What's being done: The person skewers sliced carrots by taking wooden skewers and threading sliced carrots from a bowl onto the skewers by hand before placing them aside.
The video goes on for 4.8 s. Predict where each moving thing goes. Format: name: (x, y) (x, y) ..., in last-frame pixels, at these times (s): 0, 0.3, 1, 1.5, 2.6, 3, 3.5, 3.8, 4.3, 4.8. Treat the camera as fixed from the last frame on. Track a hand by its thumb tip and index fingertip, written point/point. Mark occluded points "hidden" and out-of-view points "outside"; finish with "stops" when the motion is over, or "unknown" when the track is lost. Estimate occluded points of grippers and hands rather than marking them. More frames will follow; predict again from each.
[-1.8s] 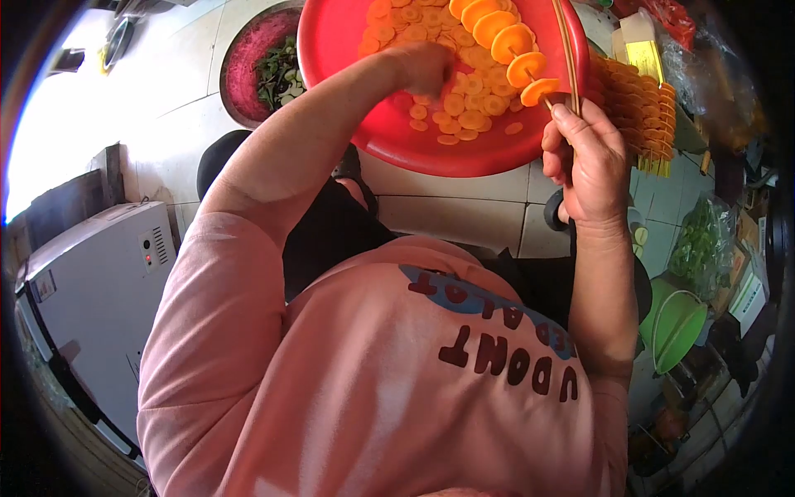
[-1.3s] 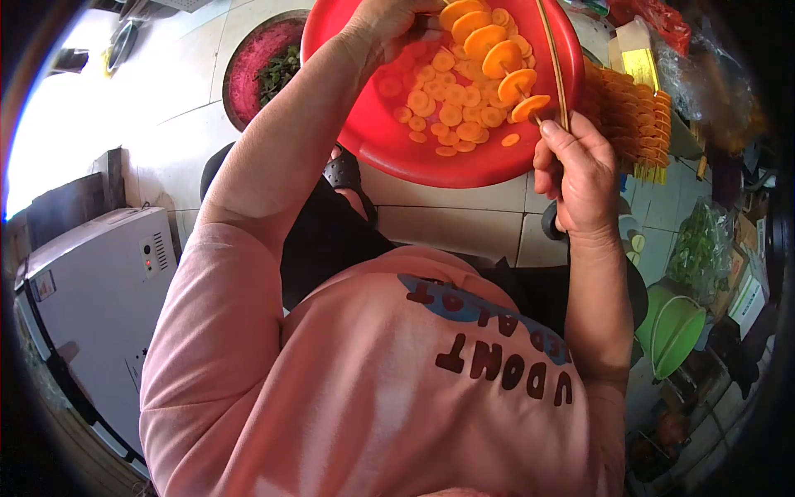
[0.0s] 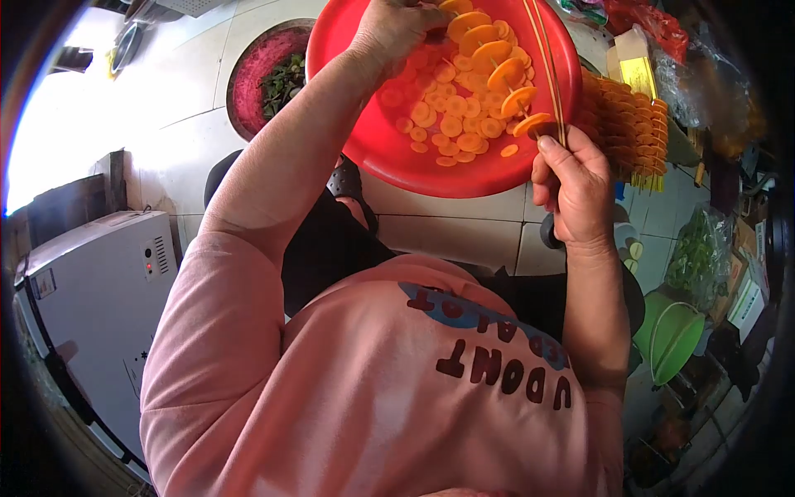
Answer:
wooden skewer full of carrot slices: (494, 60) (513, 53) (562, 38) (642, 98) hidden hidden hidden hidden hidden hidden
wooden skewer: (548, 65) (566, 62) (613, 57) (667, 118) (632, 83) (572, 63) (489, 63) (482, 53) (482, 54) (485, 59)
bare wooden skewer: (553, 62) (570, 60) (615, 58) (668, 118) (634, 83) (577, 64) (513, 62) (499, 51) (501, 49) (505, 54)
carrot slice: hidden hidden hidden hidden hidden hidden (463, 83) (443, 11) stops
left hand: (446, 11)/(446, 7) (450, 18)/(453, 13) (440, 12)/(447, 4) (443, 14)/(450, 7) (462, 86)/(461, 75) (455, 105)/(458, 92) (464, 84)/(462, 83) (438, 10)/(443, 10) (416, 1)/(424, 2) (434, 8)/(430, 4)

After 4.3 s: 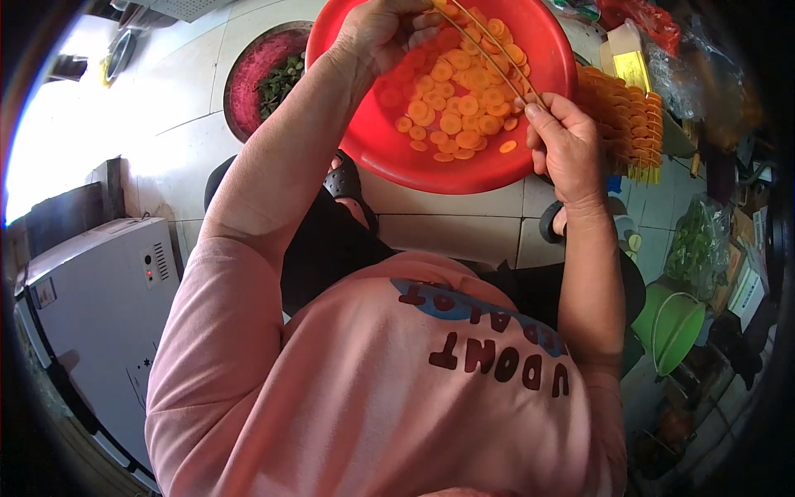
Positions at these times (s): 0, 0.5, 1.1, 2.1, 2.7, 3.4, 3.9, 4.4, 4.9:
wooden skewer: (481, 52) (484, 57) (495, 64) (502, 52) (481, 60) (457, 70) (458, 61) (458, 58) (450, 60)
bare wooden skewer: (499, 47) (503, 52) (512, 58) (530, 55) (514, 56) (496, 59) (483, 59) (481, 56) (469, 59)
carrot slice: (445, 7) (445, 11) (488, 48) (529, 91) (520, 97) (508, 103) (502, 104) (500, 105) (492, 106)
left hand: (414, 1)/(422, 3) (432, 8)/(429, 4) (484, 59)/(483, 52) (418, 110)/(423, 106) (408, 125)/(414, 115) (430, 119)/(435, 114) (445, 56)/(448, 53) (442, 43)/(449, 43) (460, 70)/(461, 67)

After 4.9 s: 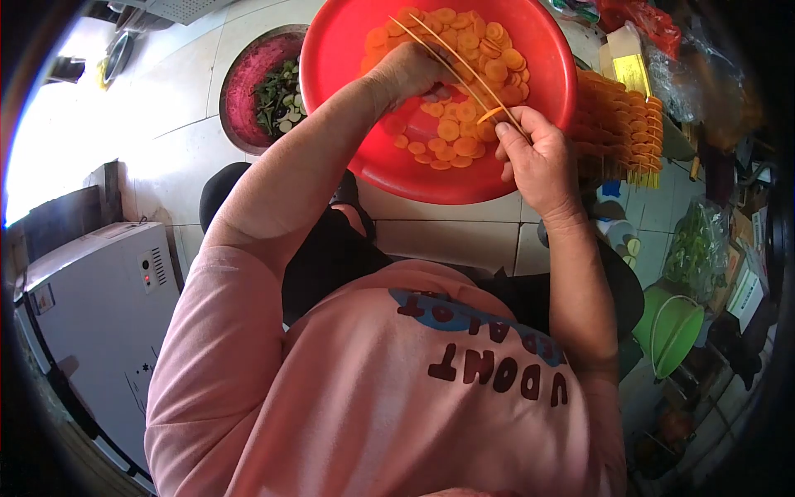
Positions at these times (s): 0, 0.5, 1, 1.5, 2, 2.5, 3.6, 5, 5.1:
bare wooden skewer: (467, 66) (463, 69) (459, 71) (456, 75) (454, 74) (453, 75) (446, 85) (465, 59) (466, 59)
carrot slice: (491, 116) (487, 116) (482, 118) (477, 120) (475, 119) (474, 120) (467, 123) (482, 118) (486, 116)
left hand: (458, 76)/(459, 73) (460, 84)/(462, 78) (461, 91)/(463, 86) (461, 94)/(462, 91) (462, 93)/(463, 92) (462, 95)/(464, 94) (458, 108)/(460, 111) (421, 15)/(433, 20) (415, 8)/(428, 11)
right hand: (503, 124)/(497, 129) (498, 127)/(495, 132) (491, 130)/(490, 130) (484, 131)/(486, 132) (483, 131)/(484, 133) (481, 132)/(483, 133) (472, 136)/(473, 133) (491, 130)/(484, 138) (495, 128)/(485, 136)

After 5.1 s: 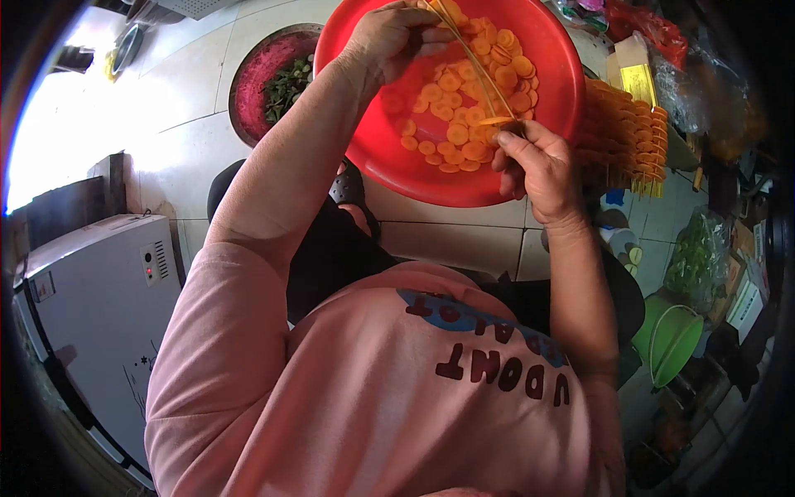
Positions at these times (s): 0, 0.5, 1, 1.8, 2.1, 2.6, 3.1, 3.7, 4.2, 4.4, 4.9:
wooden skewer: (476, 68) (468, 63) (469, 60) (498, 73) (508, 68) (510, 69) (519, 75) (515, 77) (509, 78) (508, 78) (499, 77)
bare wooden skewer: (479, 65) (482, 52) (485, 52) (515, 66) (528, 66) (531, 68) (544, 78) (540, 81) (532, 78) (532, 78) (524, 75)
carrot slice: (497, 122) (502, 118) (508, 119) (525, 118) (535, 115) (532, 110) (536, 108) (533, 111) (528, 112) stops
carrot slice: (440, 10) outside (437, 7) (472, 26) (526, 94) (524, 89) (528, 88) (524, 90) (518, 92) stops
left hand: (431, 13)/(443, 17) outside outside (455, 23)/(453, 17) (512, 98)/(514, 86) (502, 87)/(510, 80) (477, 151)/(476, 138) (467, 161)/(459, 151) (455, 163)/(453, 150) (458, 151)/(454, 137) (456, 87)/(456, 85)
right hand: (505, 133)/(496, 141) (518, 130)/(500, 136) (527, 131)/(509, 136) (539, 131)/(525, 136) (544, 126)/(529, 132) (545, 122)/(528, 122) (549, 121)/(531, 122) (547, 124)/(529, 125) (540, 124)/(526, 131) stops

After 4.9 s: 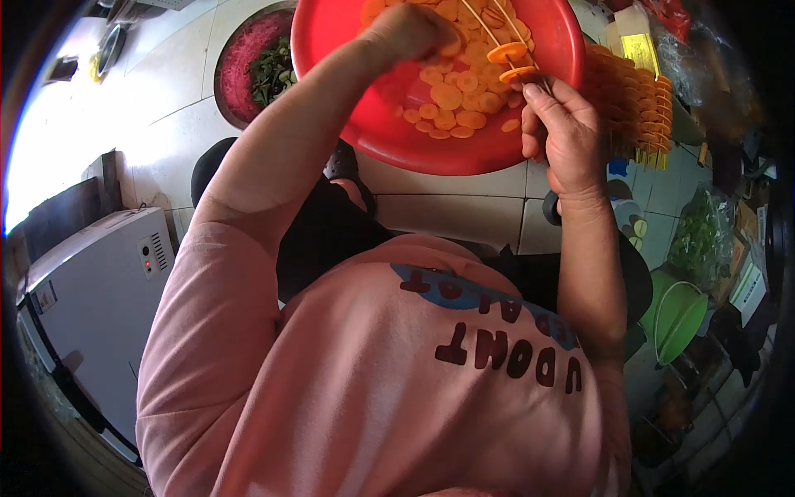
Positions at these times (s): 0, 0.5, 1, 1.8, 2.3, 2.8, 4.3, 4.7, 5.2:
wooden skewer: (489, 34) (470, 29) (472, 28) (497, 22) (504, 14) (497, 18) (472, 29) (465, 29) (465, 30)
bare wooden skewer: (517, 31) (496, 20) (498, 19) (523, 20) (531, 15) (522, 18) hidden hidden hidden
carrot slice: (518, 75) (511, 79) (516, 81) (530, 73) (536, 67) (528, 69) (513, 76) (510, 81) (510, 84)
carrot slice: (507, 53) (497, 58) (502, 58) (521, 48) (527, 44) (517, 47) (495, 57) (491, 64) (490, 65)
carrot slice: (448, 43) hidden hidden (509, 33) (515, 26) (507, 31) (483, 43) (479, 49) (478, 51)
left hand: (445, 49)/(445, 48) outside outside (495, 41)/(498, 31) (455, 23)/(461, 8) (450, 96)/(454, 87) outside outside outside
right hand: (534, 86)/(518, 92) (527, 91)/(512, 98) (530, 93)/(517, 101) (543, 84)/(525, 85) (549, 80)/(533, 84) (541, 81)/(525, 85) (530, 86)/(516, 83) (525, 91)/(509, 89) (524, 96)/(508, 96)

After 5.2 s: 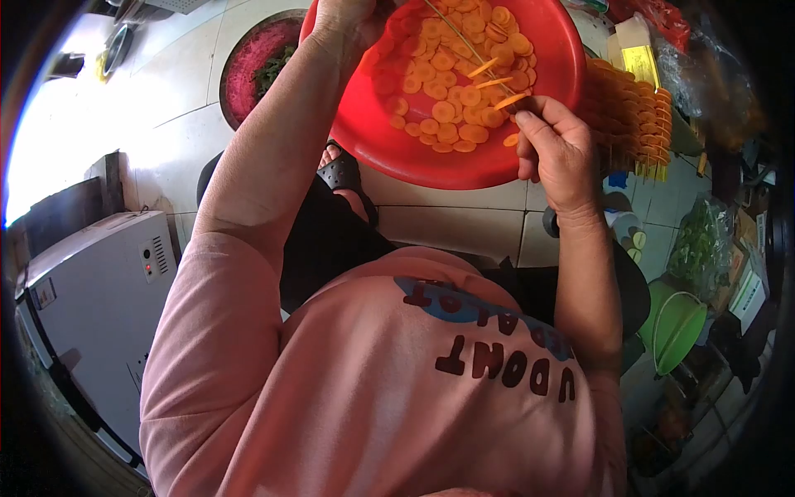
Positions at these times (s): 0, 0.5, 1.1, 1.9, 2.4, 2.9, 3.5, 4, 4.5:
wooden skewer: (470, 47) (482, 51) (496, 40) (504, 46) (521, 50) (514, 51) (484, 44) (483, 44) (492, 46)
bare wooden skewer: hidden hidden (498, 81) (502, 86) (494, 80) (491, 78) (477, 67) stops
carrot slice: (512, 101) (520, 102) (529, 93) (532, 93) (540, 89) (535, 90) (521, 96) (520, 100) (527, 102)
carrot slice: (493, 82) (503, 82) (512, 72) (516, 71) (528, 66) (521, 68) (504, 78) (505, 79) (511, 81)
carrot slice: (482, 68) (493, 67) (504, 56) (508, 56) (521, 51) (515, 55) (494, 62) (493, 63) (500, 65)
carrot slice: (446, 6) (448, 3) (496, 37) (503, 39) (515, 37) (507, 38) (484, 44) (484, 44) (493, 46)
left hand: outside outside (489, 46)/(485, 31) (485, 38)/(499, 37) (477, 129)/(491, 122) (470, 138)/(476, 127) outside outside outside
right hand: (525, 113)/(510, 113) (535, 111)/(518, 109) (538, 104)/(524, 102) (542, 106)/(527, 104) (554, 100)/(540, 102) (549, 102)/(534, 102) (536, 107)/(521, 107) (538, 112)/(521, 109) (541, 112)/(526, 108)

